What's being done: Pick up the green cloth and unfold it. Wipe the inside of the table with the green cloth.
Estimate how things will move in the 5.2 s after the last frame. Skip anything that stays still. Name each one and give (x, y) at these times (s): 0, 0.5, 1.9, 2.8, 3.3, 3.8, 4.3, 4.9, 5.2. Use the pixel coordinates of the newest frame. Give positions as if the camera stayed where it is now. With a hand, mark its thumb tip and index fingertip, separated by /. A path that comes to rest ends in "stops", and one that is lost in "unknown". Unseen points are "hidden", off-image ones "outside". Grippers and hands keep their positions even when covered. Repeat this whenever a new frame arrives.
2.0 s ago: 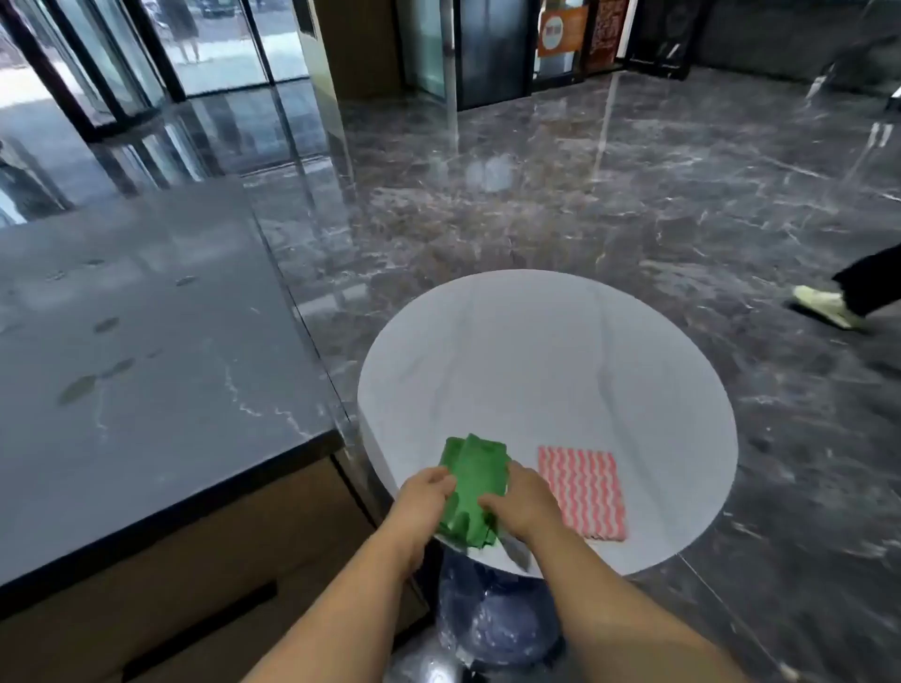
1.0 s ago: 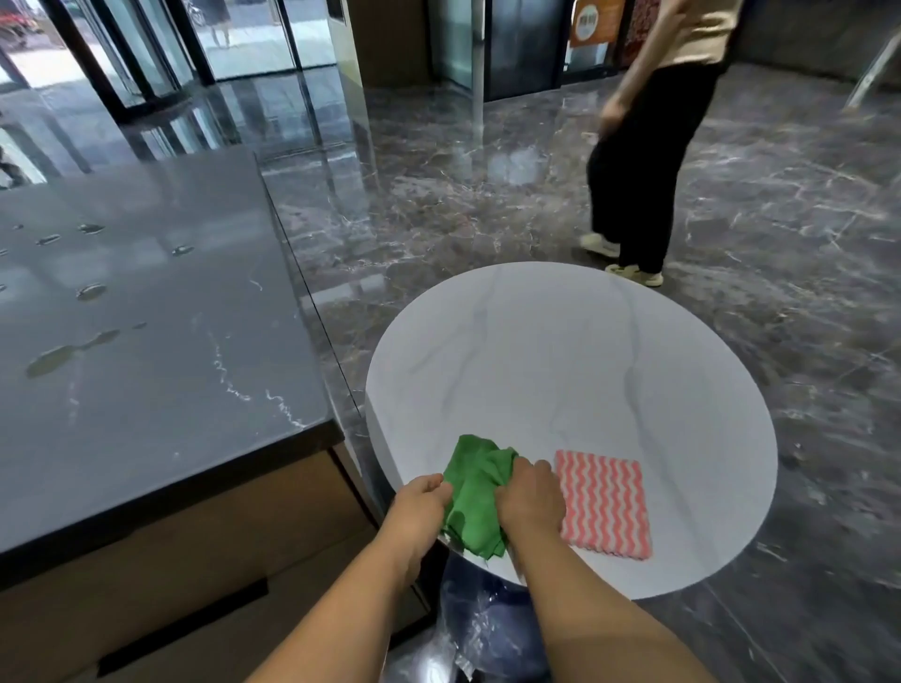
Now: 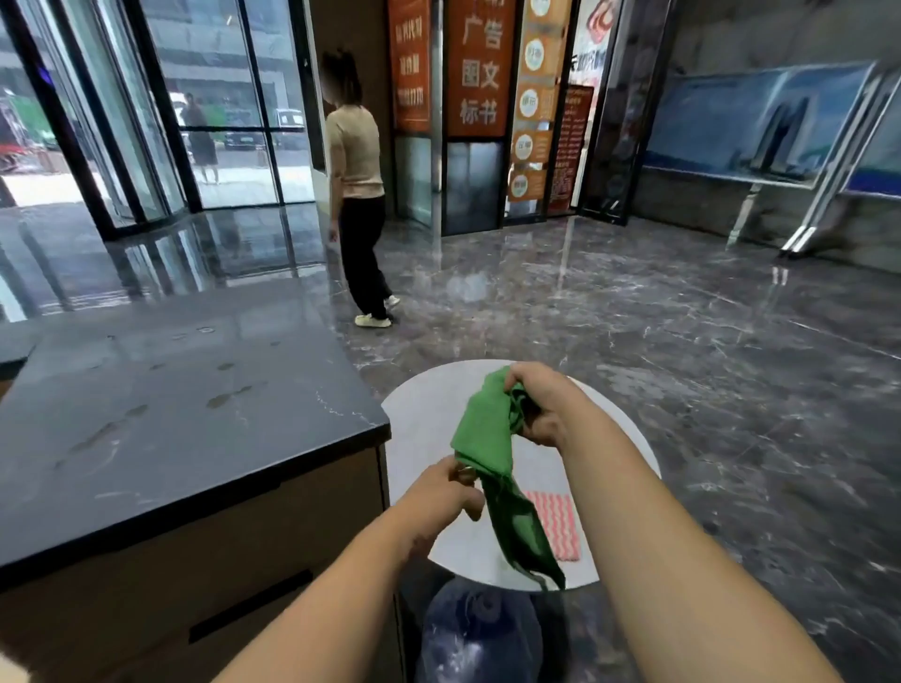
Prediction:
green cloth: (496, 451) (343, 508) outside outside outside outside outside outside outside
left hand: (478, 517)/(484, 491) (352, 568)/(342, 558) outside outside outside outside outside outside outside
right hand: (504, 397)/(492, 386) (379, 435)/(363, 432) outside outside outside outside outside outside outside

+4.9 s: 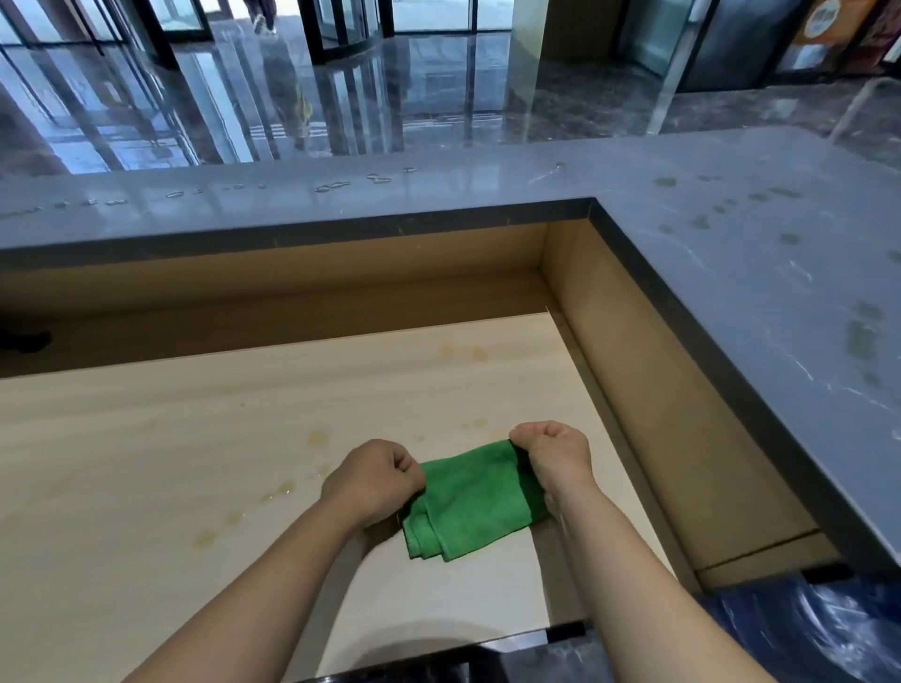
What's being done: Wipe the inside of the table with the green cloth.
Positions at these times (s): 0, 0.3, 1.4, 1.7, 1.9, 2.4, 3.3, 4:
green cloth: (474, 500) (471, 495) (484, 488) (423, 530) (540, 480) (479, 536) (508, 499) (542, 432)
left hand: (423, 480)/(407, 490) (444, 459)/(430, 447) (357, 537)/(353, 480) (353, 533)/(351, 479) (351, 534)/(350, 478) (332, 538)/(350, 478) (325, 545)/(353, 475) (341, 569)/(335, 528)
right hand: (511, 436)/(513, 436) (525, 442)/(533, 440) (450, 473)/(478, 422) (395, 531)/(397, 469) (512, 472)/(520, 416) (446, 526)/(475, 467) (484, 480)/(532, 446) (517, 417)/(544, 381)

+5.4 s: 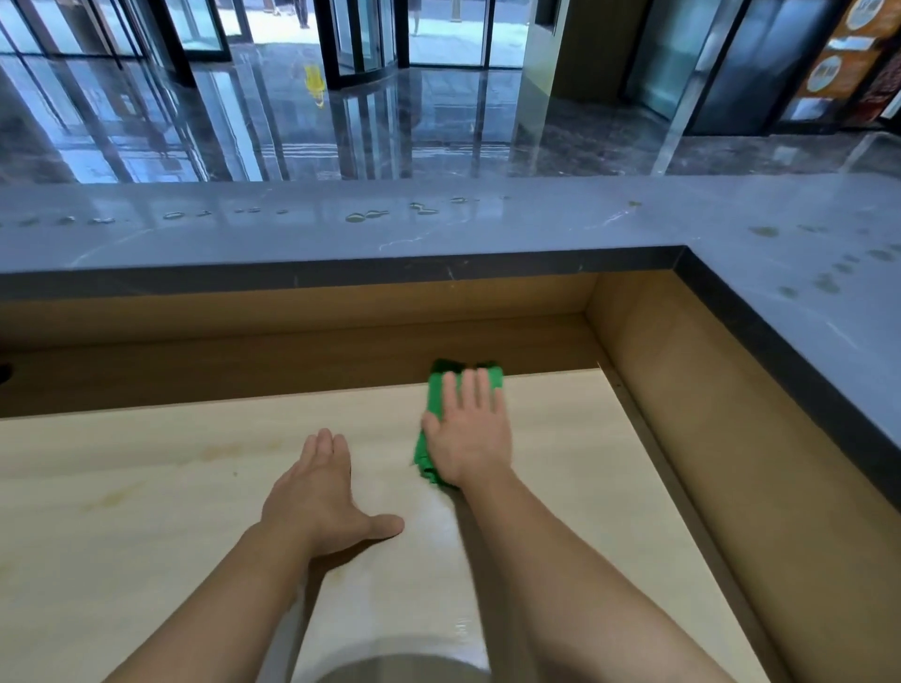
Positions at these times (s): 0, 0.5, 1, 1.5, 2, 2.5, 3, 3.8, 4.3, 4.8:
green cloth: (459, 423) (577, 405) (424, 385) (563, 356) (411, 380) (558, 372) (651, 542) (565, 544) (539, 614) outside
left hand: (407, 516)/(339, 423) (405, 519)/(338, 421) (404, 520)/(341, 448) (410, 515)/(358, 475) (406, 514)/(346, 455) (410, 516)/(352, 466) (415, 516)/(365, 460) (287, 548)/(276, 471) (98, 629)/(129, 566) outside/(69, 621)
right hand: (429, 403)/(451, 362) (549, 387)/(562, 357) (397, 371)/(417, 341) (535, 347)/(552, 318) (385, 368)/(395, 337) (532, 362)/(548, 336) (623, 525)/(648, 481) (539, 541)/(546, 464) (507, 591)/(568, 553) outside/(275, 665)

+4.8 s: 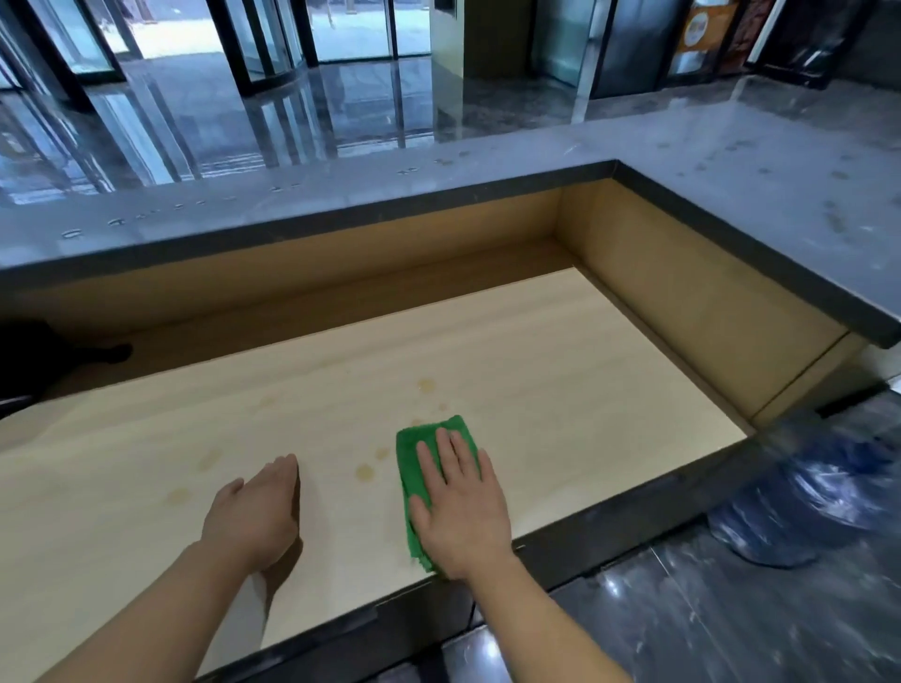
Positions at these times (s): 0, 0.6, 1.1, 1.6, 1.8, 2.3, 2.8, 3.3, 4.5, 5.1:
green cloth: (441, 491) (470, 472) (364, 497) (452, 411) (346, 432) (452, 379) (324, 399) (423, 335) (411, 301) (328, 317)
left hand: (271, 508)/(292, 454) (238, 551)/(273, 494) (238, 540)/(274, 482) (253, 507)/(284, 454) (251, 504)/(287, 451) (287, 484)/(288, 471) (301, 482)/(293, 458) (310, 435)/(307, 409) (317, 434)/(306, 424) (314, 422)/(291, 428)
right hand: (413, 498)/(427, 455) (439, 459)/(484, 426) (348, 515)/(337, 455) (424, 403)/(456, 368) (312, 429)/(332, 383) (427, 375)/(438, 340) (289, 398)/(299, 360) (402, 328)/(409, 302) (390, 300)/(406, 277) (306, 317)/(307, 293)

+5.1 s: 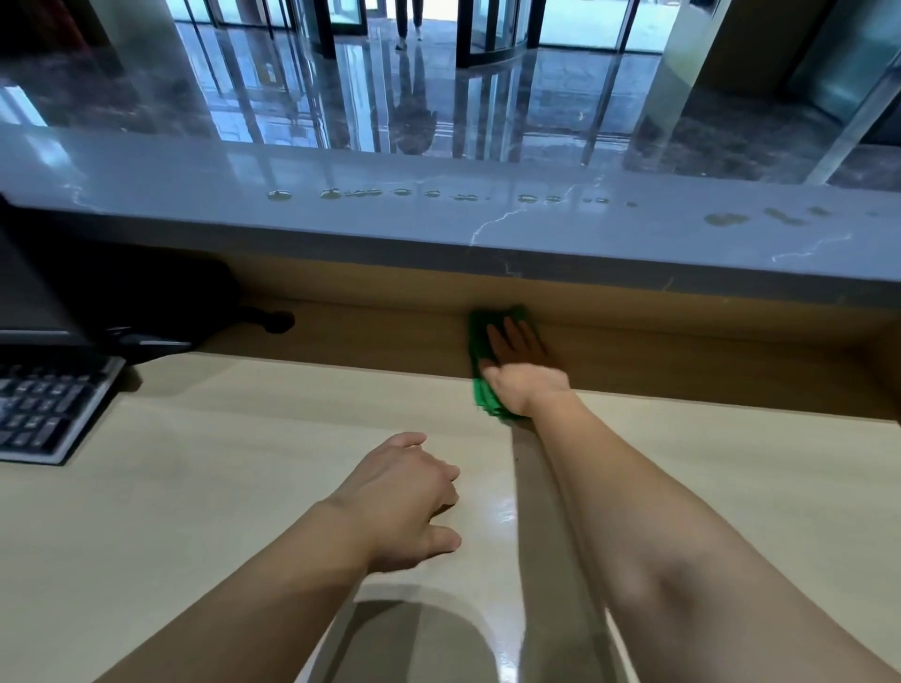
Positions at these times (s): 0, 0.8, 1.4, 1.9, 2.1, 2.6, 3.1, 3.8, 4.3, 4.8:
green cloth: (507, 363) (421, 352) (452, 364) (361, 379) (261, 417) (480, 413) (380, 418) (353, 453) (388, 467) (165, 570)
left hand: (462, 532)/(428, 516) (272, 436)/(278, 393) (261, 435)/(276, 407) (208, 463)/(227, 422) (181, 484)/(195, 463) (195, 487)/(212, 468) (154, 492)/(181, 478) (112, 542)/(150, 530) (51, 651)/(105, 624) outside/(69, 674)
right hand: (483, 356)/(491, 322) (390, 345)/(412, 315) (428, 359)/(438, 326) (328, 367)/(358, 333) (219, 412)/(237, 364) (456, 407)/(471, 367) (346, 398)/(379, 364) (324, 458)/(334, 406) (350, 452)/(390, 408) (105, 599)/(115, 525)

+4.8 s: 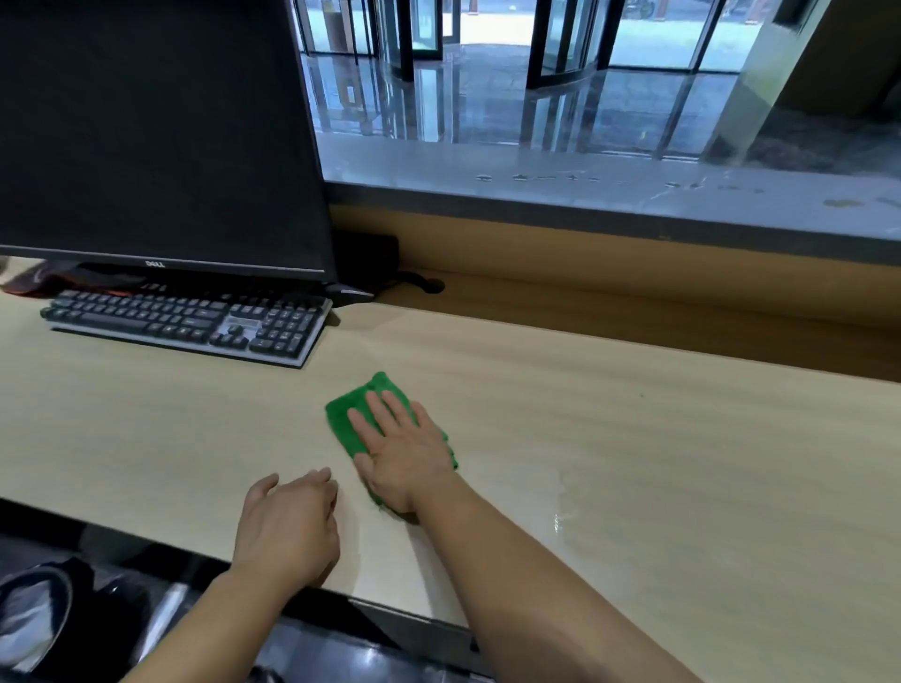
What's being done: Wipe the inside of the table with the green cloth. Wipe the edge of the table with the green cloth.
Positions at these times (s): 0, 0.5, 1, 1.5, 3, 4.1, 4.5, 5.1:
green cloth: (389, 438) (646, 430) (394, 464) (542, 501) (825, 645) (805, 629) (577, 598) (669, 518)
left hand: (324, 502)/(336, 493) (333, 524)/(343, 511) (285, 517)/(305, 475) (300, 561)/(329, 527) (495, 536)/(479, 531) (512, 533)/(490, 520) (487, 516)/(465, 502) (561, 396)/(531, 386)
right hand: (358, 447)/(354, 404) (620, 418)/(636, 386) (354, 461)/(376, 414) (509, 497)/(520, 445) (777, 613)/(836, 576) (766, 613)/(808, 561) (549, 609)/(577, 530) (695, 491)/(666, 481)

